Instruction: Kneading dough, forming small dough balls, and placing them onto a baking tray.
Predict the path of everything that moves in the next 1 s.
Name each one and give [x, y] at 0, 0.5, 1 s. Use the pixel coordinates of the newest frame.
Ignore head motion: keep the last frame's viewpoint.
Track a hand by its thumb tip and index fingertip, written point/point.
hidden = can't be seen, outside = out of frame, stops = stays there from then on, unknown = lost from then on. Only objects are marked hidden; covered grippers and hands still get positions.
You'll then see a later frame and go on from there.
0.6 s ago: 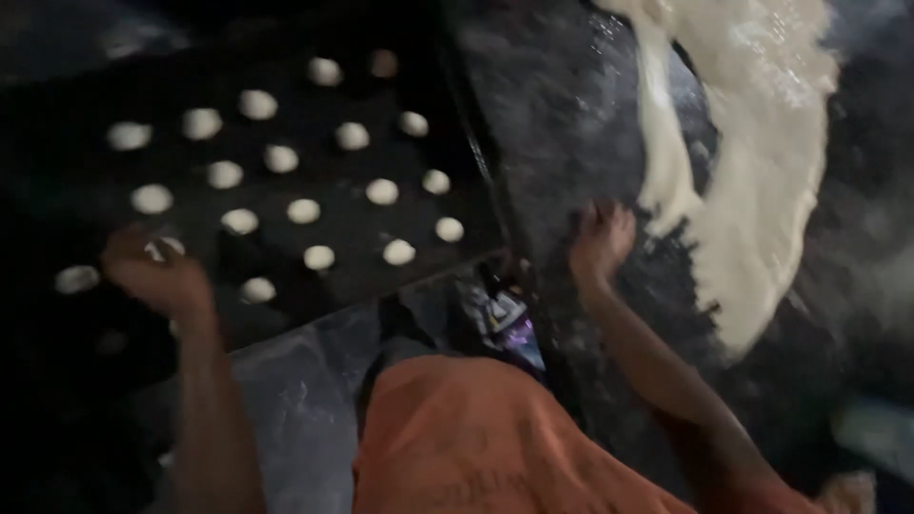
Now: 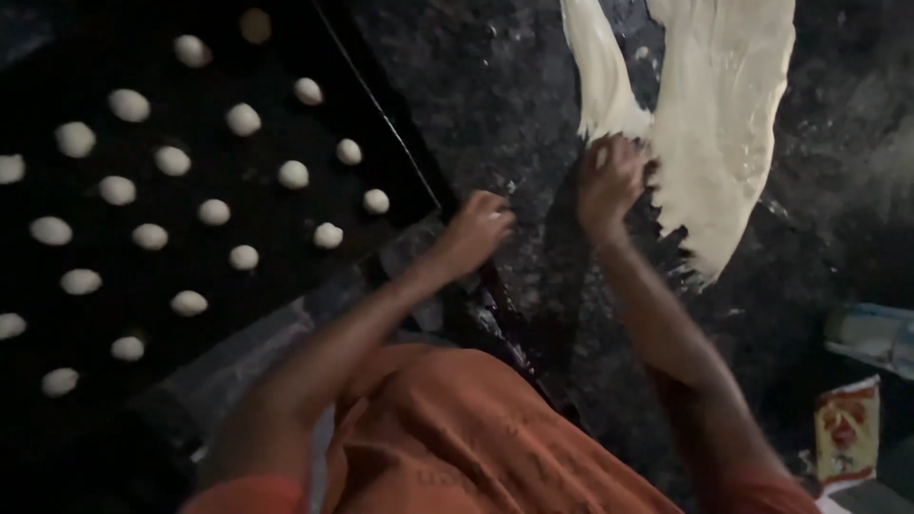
small dough piece: [496, 216] [483, 209] [470, 203]
left hand: [506, 233]/[506, 225] [483, 221]/[486, 206] [468, 218]/[481, 198]
right hand: [599, 148]/[599, 145] [574, 174]/[567, 161] [534, 167]/[542, 171]

